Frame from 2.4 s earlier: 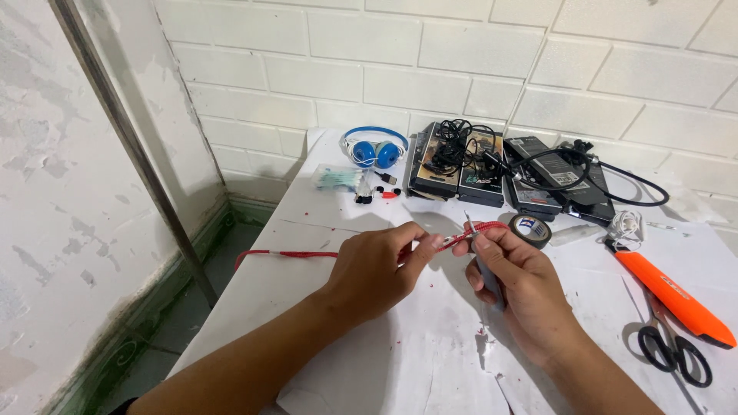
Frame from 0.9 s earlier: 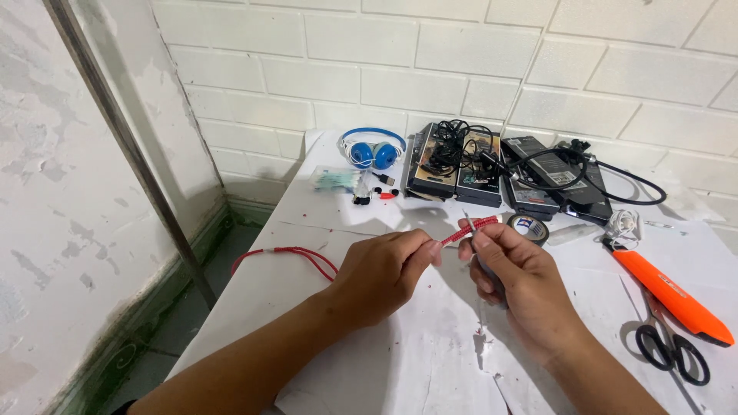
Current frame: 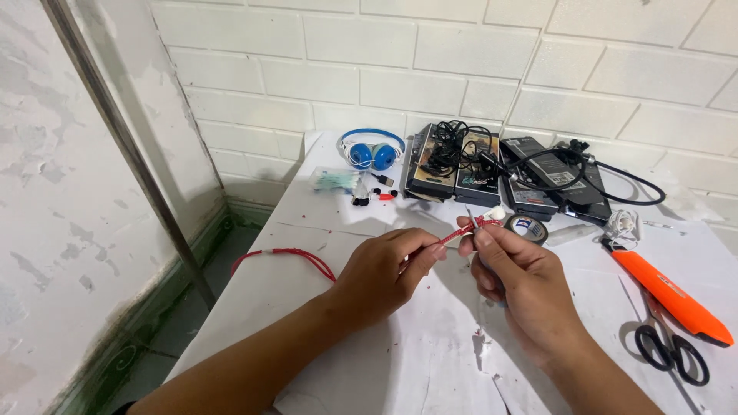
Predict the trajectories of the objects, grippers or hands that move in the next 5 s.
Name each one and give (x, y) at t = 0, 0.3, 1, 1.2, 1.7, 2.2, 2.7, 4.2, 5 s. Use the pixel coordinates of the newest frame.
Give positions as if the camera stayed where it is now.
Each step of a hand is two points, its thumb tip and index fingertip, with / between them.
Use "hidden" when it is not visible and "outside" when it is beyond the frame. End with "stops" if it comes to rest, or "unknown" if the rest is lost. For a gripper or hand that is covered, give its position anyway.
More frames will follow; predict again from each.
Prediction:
gray-blue craft knife: (483, 251) (484, 247) (464, 262) (475, 273) (491, 263) (496, 259) (486, 247) (628, 238) (614, 261)
left hand: (436, 251)/(438, 257) (437, 252)/(435, 258) (441, 255)/(445, 257) (434, 254)/(429, 266) (432, 248)/(431, 258) (434, 249)/(442, 249) (443, 253)/(453, 243) (434, 253)/(398, 271) (429, 252)/(390, 269)
right hand: (479, 234)/(462, 249) (483, 234)/(463, 241) (459, 253)/(443, 268) (465, 248)/(450, 261) (482, 237)/(468, 209) (494, 231)/(480, 220) (465, 241)/(453, 238) (632, 201)/(642, 204) (621, 210)/(640, 208)

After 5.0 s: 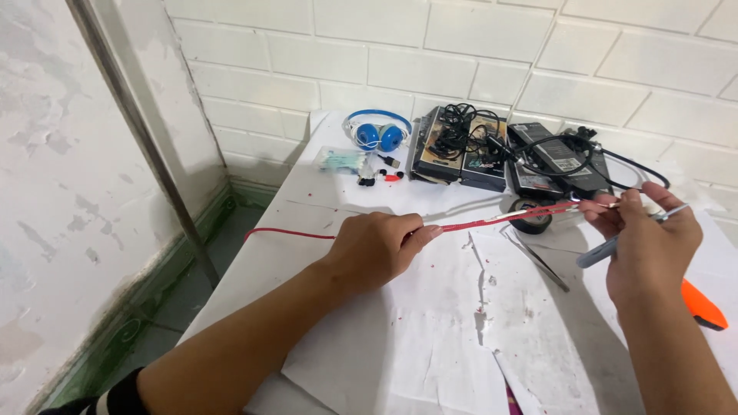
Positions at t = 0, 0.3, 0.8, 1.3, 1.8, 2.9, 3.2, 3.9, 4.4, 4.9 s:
red wired earphones: (452, 227) (454, 227) (467, 225) (464, 227) (457, 233) (454, 220) (457, 225) (464, 217) (461, 217) (466, 222)
gray-blue craft knife: (617, 244) (627, 244) (691, 259) (620, 206) (516, 240) (484, 265) (488, 259) (513, 245) (477, 270) (513, 249)
left hand: (435, 230)/(395, 246) (440, 235)/(408, 248) (429, 225)/(407, 239) (428, 229)/(418, 236) (439, 231)/(436, 241) (438, 231)/(432, 234) (442, 234)/(436, 241) (442, 227)/(438, 234) (443, 230)/(444, 230) (443, 235)/(438, 243)
right hand: (628, 193)/(646, 192) (651, 194)/(675, 189) (733, 234)/(718, 216) (580, 216)/(578, 171) (483, 228)/(474, 226) (469, 224)/(464, 235) (475, 218)/(455, 223) (510, 200)/(490, 205) (461, 231)/(448, 239) (502, 206)/(485, 210)

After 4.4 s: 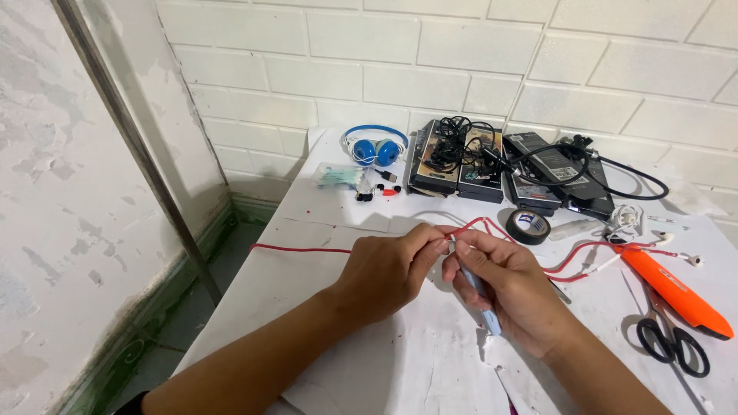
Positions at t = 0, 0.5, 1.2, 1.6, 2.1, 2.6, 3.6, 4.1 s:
gray-blue craft knife: (475, 285) (511, 262) (499, 278) (485, 279) (514, 259) (549, 249) (505, 268) (493, 290)
left hand: (439, 245)/(442, 244) (440, 249)/(436, 257) (426, 236)/(430, 252) (440, 250)/(439, 256) (441, 247)/(437, 260) (424, 241)/(430, 257) (432, 249)/(434, 259) (425, 238)/(429, 246)
right hand: (458, 245)/(445, 254) (498, 219)/(482, 223) (487, 232)/(463, 257) (468, 238)/(454, 265) (508, 212)/(489, 215) (564, 197)/(548, 192) (490, 223)/(477, 230) (473, 256)/(443, 238)

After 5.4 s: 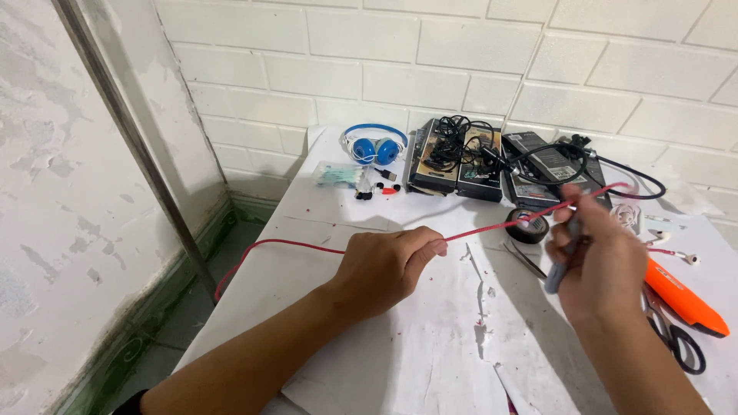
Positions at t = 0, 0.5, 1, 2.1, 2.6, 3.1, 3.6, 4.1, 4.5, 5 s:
red wired earphones: (475, 232) (454, 219) (468, 235) (460, 230) (478, 239) (488, 224) (470, 238) (482, 225) (482, 224) (492, 223)
gray-blue craft knife: (565, 249) (503, 284) (485, 281) (486, 287) (484, 279) (529, 256) (478, 285) (537, 250) (483, 281) (532, 258)
left hand: (433, 245)/(439, 249) (425, 228)/(426, 228) (443, 252)/(441, 251) (432, 243)/(428, 249) (438, 250)/(439, 254) (436, 245)/(434, 252) (437, 252)/(447, 244) (436, 248)/(437, 253) (437, 251)/(435, 253) (429, 244)/(435, 255)
right hand: (581, 199)/(564, 190) (475, 247)/(470, 253) (464, 243)/(454, 256) (461, 255)/(441, 245) (463, 243)/(442, 238) (520, 204)/(505, 213) (458, 248)/(440, 268) (538, 199)/(524, 197) (462, 243)/(454, 262) (528, 212)/(511, 201)

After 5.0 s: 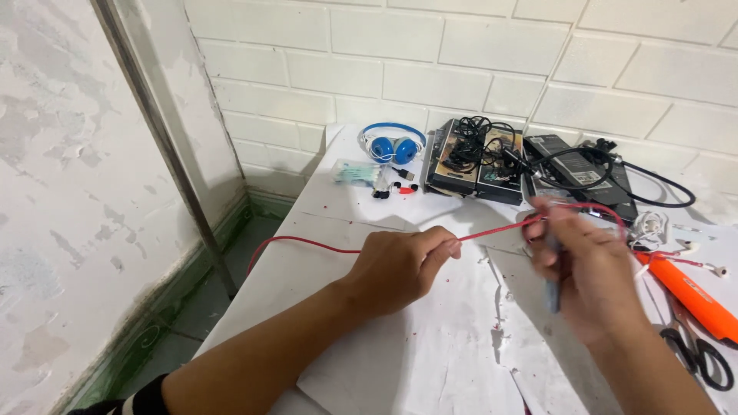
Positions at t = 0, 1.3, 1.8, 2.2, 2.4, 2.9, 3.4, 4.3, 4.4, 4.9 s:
red wired earphones: (513, 226) (520, 214) (531, 210) (539, 210) (567, 245) (568, 243) (552, 212) (570, 219) (576, 207) (575, 226)
gray-blue craft knife: (553, 263) (513, 288) (501, 286) (555, 261) (506, 292) (497, 292) (540, 265) (508, 282) (534, 266) (525, 269)
left hand: (448, 244)/(453, 256) (458, 254)/(452, 261) (455, 254)/(459, 248) (452, 251)/(453, 263) (450, 252)/(442, 261) (451, 252)/(448, 263) (449, 246)/(451, 259) (458, 255)/(452, 261) stops
right hand: (551, 216)/(533, 204) (493, 239)/(477, 255) (482, 243)/(470, 263) (558, 206)/(544, 205) (480, 248)/(472, 260) (473, 255)/(451, 240) (531, 215)/(518, 231) (490, 241)/(476, 260) (527, 219)/(508, 234) (513, 226)/(499, 243)

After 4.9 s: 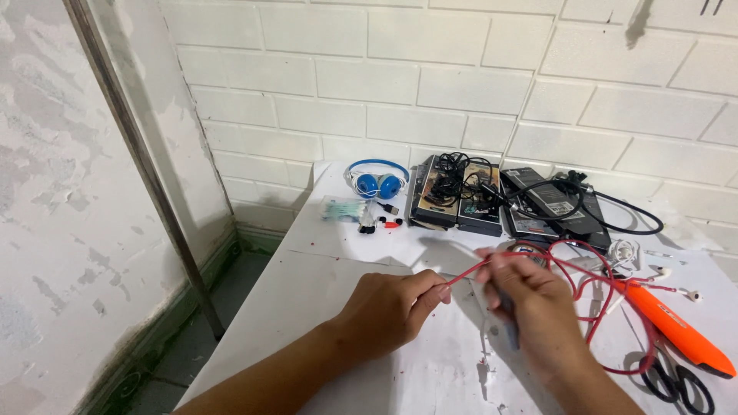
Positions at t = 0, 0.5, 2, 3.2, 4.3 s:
red wired earphones: (548, 258) (550, 256) (552, 304) (490, 245) (475, 242)
gray-blue craft knife: (505, 301) (501, 302) (493, 304) (531, 290) (567, 279)
left hand: (441, 289)/(441, 301) (443, 291)/(438, 300) (447, 292)/(449, 273) (401, 236)/(390, 241) unknown
right hand: (492, 259)/(480, 276) (488, 261)/(477, 279) (480, 265)/(460, 256) (520, 250)/(506, 246) (579, 233)/(571, 228)

